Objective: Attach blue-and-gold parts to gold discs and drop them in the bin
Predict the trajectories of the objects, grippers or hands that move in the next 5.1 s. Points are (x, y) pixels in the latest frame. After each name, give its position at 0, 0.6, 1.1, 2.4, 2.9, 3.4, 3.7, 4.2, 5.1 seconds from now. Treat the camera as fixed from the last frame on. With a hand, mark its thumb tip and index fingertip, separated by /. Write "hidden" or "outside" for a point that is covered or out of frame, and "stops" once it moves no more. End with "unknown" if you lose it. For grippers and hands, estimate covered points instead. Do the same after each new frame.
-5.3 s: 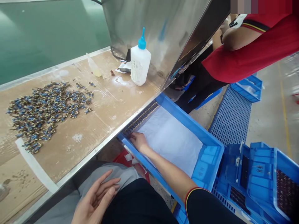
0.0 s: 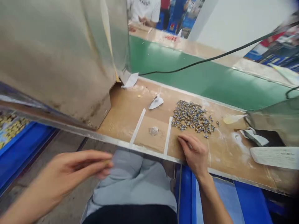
gold disc: hidden (137, 146) (137, 143) (136, 141) (136, 141) (136, 141) (136, 141) (139, 144) (144, 148)
small blue-and-gold part: hidden hidden (155, 130) (149, 127) (148, 128) (152, 129) (152, 129) (150, 139) (144, 147)
right hand: (181, 139)/(178, 138) (180, 139)/(176, 138) (160, 131)/(156, 131) (154, 125)/(150, 126) (153, 127)/(149, 128) (156, 128)/(152, 128) (157, 128)/(153, 128) (156, 140)/(153, 139) (150, 148)/(146, 147)

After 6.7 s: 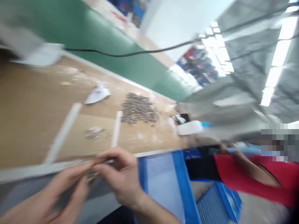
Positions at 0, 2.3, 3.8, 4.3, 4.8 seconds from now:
right hand: (88, 171)/(96, 160) (150, 154)/(150, 157) unknown

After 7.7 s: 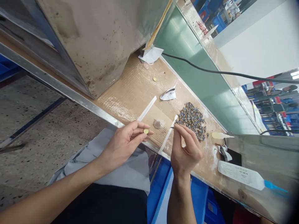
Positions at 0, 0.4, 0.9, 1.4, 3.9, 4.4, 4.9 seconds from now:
gold disc: (146, 131) (154, 138) (156, 141) (155, 142) hidden hidden hidden
small blue-and-gold part: (172, 127) (161, 140) (160, 140) (158, 144) hidden hidden hidden
left hand: (149, 133)/(150, 129) (155, 142)/(160, 137) (154, 144)/(161, 139) (155, 145)/(162, 142) unknown
right hand: (177, 131)/(174, 127) (165, 143)/(165, 140) (165, 145)/(165, 142) (164, 152)/(161, 148) (176, 165)/(173, 167) (199, 150)/(196, 146) (179, 127)/(176, 125)

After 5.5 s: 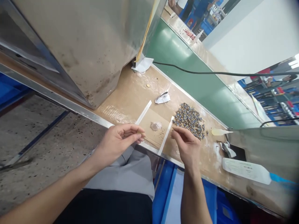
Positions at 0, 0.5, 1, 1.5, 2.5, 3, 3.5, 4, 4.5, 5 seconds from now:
gold disc: hidden hidden (133, 135) (136, 135) (146, 141) (146, 142) (145, 145) (147, 149) (148, 152) (154, 158)
small blue-and-gold part: hidden (162, 126) (158, 126) (161, 125) (149, 142) (149, 142) (145, 145) (148, 150) (148, 153) (155, 159)
left hand: (144, 134)/(144, 134) (138, 135)/(137, 136) (136, 137)/(137, 136) (140, 137)/(142, 134) (147, 146)/(156, 134) (148, 147)/(156, 136) (144, 147)/(154, 140) (145, 151)/(155, 151) (143, 155)/(155, 153) (149, 156)/(158, 155)
right hand: (175, 132)/(174, 129) (167, 127)/(164, 126) (164, 128)/(159, 126) (166, 126)/(163, 124) (154, 144)/(152, 141) (154, 145)/(151, 143) (154, 150)/(147, 146) (155, 156)/(150, 155) (153, 161)/(148, 160) (159, 155)/(161, 151)

